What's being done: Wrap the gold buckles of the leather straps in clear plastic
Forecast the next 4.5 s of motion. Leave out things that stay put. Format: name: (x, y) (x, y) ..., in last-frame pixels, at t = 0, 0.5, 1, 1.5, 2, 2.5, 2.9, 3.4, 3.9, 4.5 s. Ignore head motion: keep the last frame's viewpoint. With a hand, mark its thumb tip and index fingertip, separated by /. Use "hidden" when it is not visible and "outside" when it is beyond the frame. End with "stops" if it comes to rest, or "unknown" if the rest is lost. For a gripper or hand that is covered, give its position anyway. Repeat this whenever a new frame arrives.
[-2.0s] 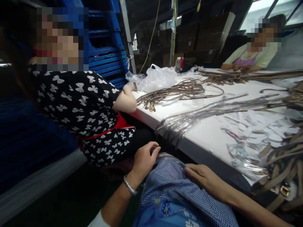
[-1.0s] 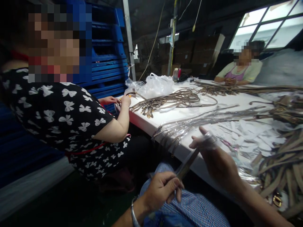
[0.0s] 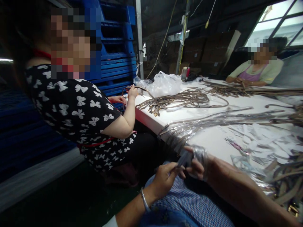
leather strap with gold buckle in clear plastic sleeve: (196, 158) (187, 161) (189, 182) (202, 156) (192, 161) (188, 175) (193, 184) (209, 153) (205, 157) (211, 153)
left hand: (180, 168)/(186, 173) (175, 165)/(181, 181) (179, 186)/(186, 172) (184, 171)/(189, 177) (182, 171)/(185, 186) (173, 169)/(179, 161) (176, 168)/(182, 162) (194, 169)/(198, 177) (202, 174)/(206, 185) (205, 168)/(199, 176)
right hand: (210, 159)/(187, 154) (188, 175)/(180, 162) (191, 178)/(188, 192) (218, 159)/(197, 152) (192, 171)/(184, 158) (188, 181)/(198, 193) (199, 188)/(193, 199) (219, 155)/(204, 149) (208, 160)/(199, 150) (218, 157)/(208, 148)

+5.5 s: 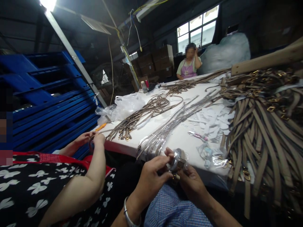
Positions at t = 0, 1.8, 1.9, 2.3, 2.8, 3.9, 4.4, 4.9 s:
leather strap with gold buckle in clear plastic sleeve: (177, 160) (177, 150) (177, 149) (178, 149) (173, 144) (172, 140) (176, 142) (178, 141)
white paper tie strip: hidden hidden hidden (198, 115) (206, 156) (184, 150) hidden hidden
left hand: (171, 173)/(175, 160) (177, 159)/(178, 154) (178, 159)/(178, 154) (177, 158)/(178, 153) (175, 151)/(173, 147) (173, 144)/(173, 144) (178, 150)/(177, 144) (179, 150)/(178, 144)

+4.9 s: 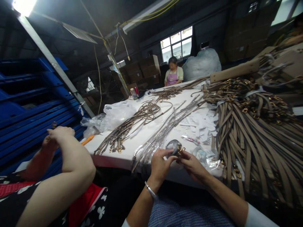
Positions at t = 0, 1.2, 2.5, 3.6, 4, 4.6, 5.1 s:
leather strap with gold buckle in clear plastic sleeve: (174, 148) (175, 150) (174, 156) (174, 155) stops
white paper tie strip: hidden hidden (188, 166) (178, 163) stops
left hand: (176, 157)/(175, 151) (176, 160)/(167, 147) (177, 162)/(175, 160) (176, 162)/(174, 156) (176, 163)/(172, 156) (176, 164)/(174, 158) (177, 164)/(174, 157)
right hand: (176, 158)/(173, 150) (177, 158)/(173, 152) (187, 167)/(182, 160) (176, 159)/(180, 159) stops

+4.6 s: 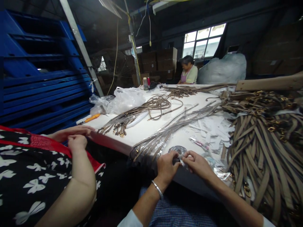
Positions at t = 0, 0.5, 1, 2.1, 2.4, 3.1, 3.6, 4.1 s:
white paper tie strip: (182, 162) (182, 162) (184, 160) (181, 157) (182, 157) (181, 158) (180, 156) (181, 154)
right hand: (182, 157)/(185, 159) (182, 158)/(184, 159) (185, 158)/(185, 160) (182, 155)/(184, 156) (186, 156)/(184, 153) (183, 155)/(181, 156) (179, 148)/(177, 149) (181, 148)/(181, 151)

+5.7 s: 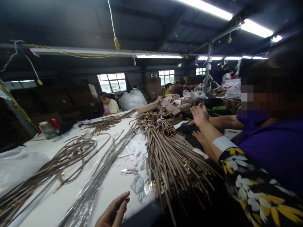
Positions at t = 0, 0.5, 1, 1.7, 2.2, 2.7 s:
leather strap with gold buckle in clear plastic sleeve: hidden hidden hidden (94, 179) outside outside
right hand: (186, 106)/(182, 107) (149, 173)/(145, 172) (135, 157)/(132, 158) (105, 160)/(106, 161) (76, 184)/(83, 169) outside

